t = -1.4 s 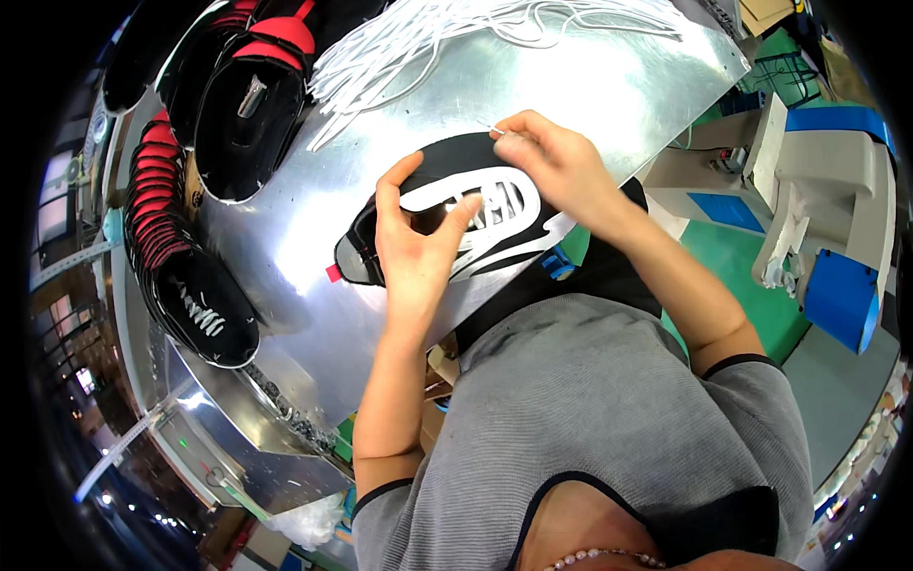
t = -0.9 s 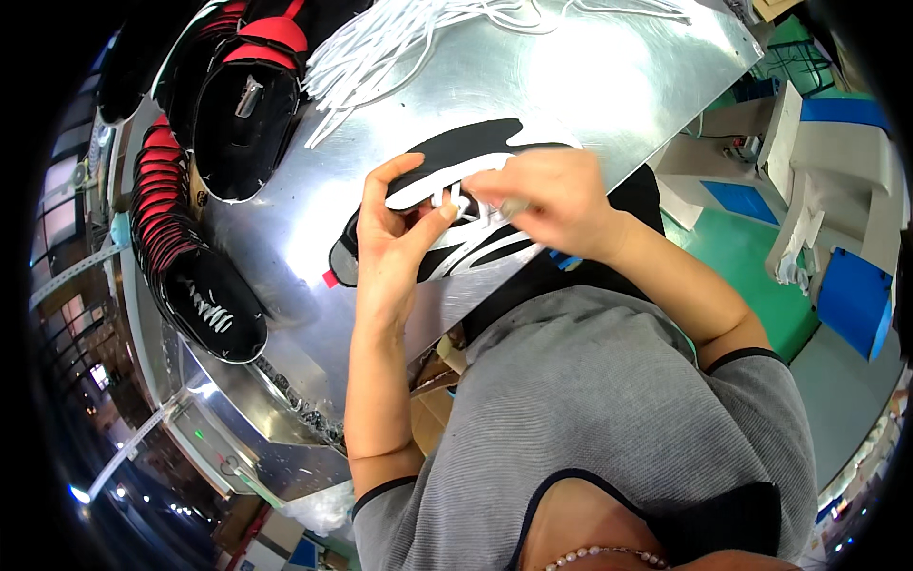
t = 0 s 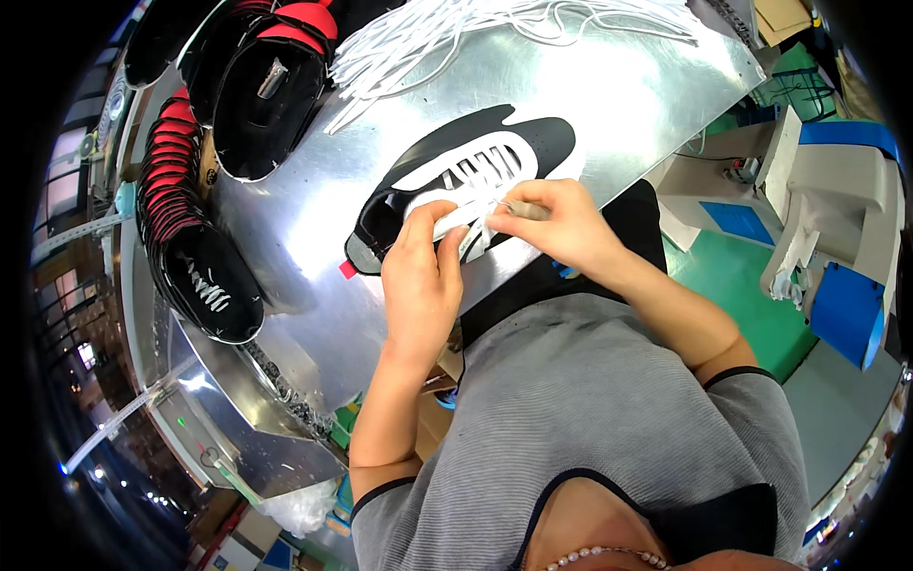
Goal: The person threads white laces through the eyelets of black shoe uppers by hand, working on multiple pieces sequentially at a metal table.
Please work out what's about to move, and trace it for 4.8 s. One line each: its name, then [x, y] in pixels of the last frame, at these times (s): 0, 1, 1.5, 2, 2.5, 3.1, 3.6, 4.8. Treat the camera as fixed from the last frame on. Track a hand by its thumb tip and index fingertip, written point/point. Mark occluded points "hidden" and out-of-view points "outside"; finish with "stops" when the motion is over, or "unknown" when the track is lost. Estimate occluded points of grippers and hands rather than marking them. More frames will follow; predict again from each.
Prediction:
black and white shoe upper with laces: [456, 193] [446, 190] [450, 182] [466, 200] [449, 219] [230, 310] [213, 280] [213, 280]
black and white shoe upper: [271, 94] [271, 94] [271, 94] [271, 94] [271, 94] [271, 94] [273, 80] [370, 245]
lacing awl: [522, 210] [519, 193] [512, 157] [504, 124] [511, 136] hidden hidden hidden
left hand: [460, 231]/[447, 206] [469, 210]/[449, 198] [482, 224]/[474, 201] [492, 244]/[485, 231] [440, 301]/[405, 278] [216, 239]/[208, 265] [264, 157]/[230, 166] [365, 190]/[396, 223]
right hand: [498, 217]/[505, 213] [494, 199]/[502, 189] [486, 208]/[499, 203] [505, 133]/[508, 124] [514, 153]/[505, 147] [417, 112]/[418, 95] [411, 112]/[415, 101] [418, 193]/[420, 194]

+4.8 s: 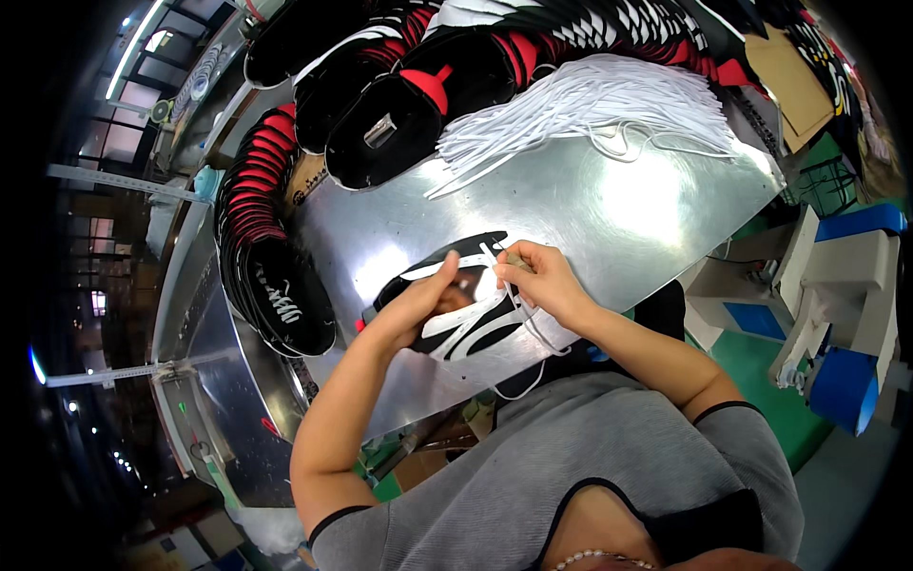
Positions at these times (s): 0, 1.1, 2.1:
black and white shoe upper: [454, 300] [476, 289] [473, 279]
left hand: [455, 254]/[468, 288] [502, 274]/[518, 268] [478, 283]/[476, 272]
right hand: [499, 267]/[499, 268] [544, 280]/[544, 276] [552, 242]/[555, 216]

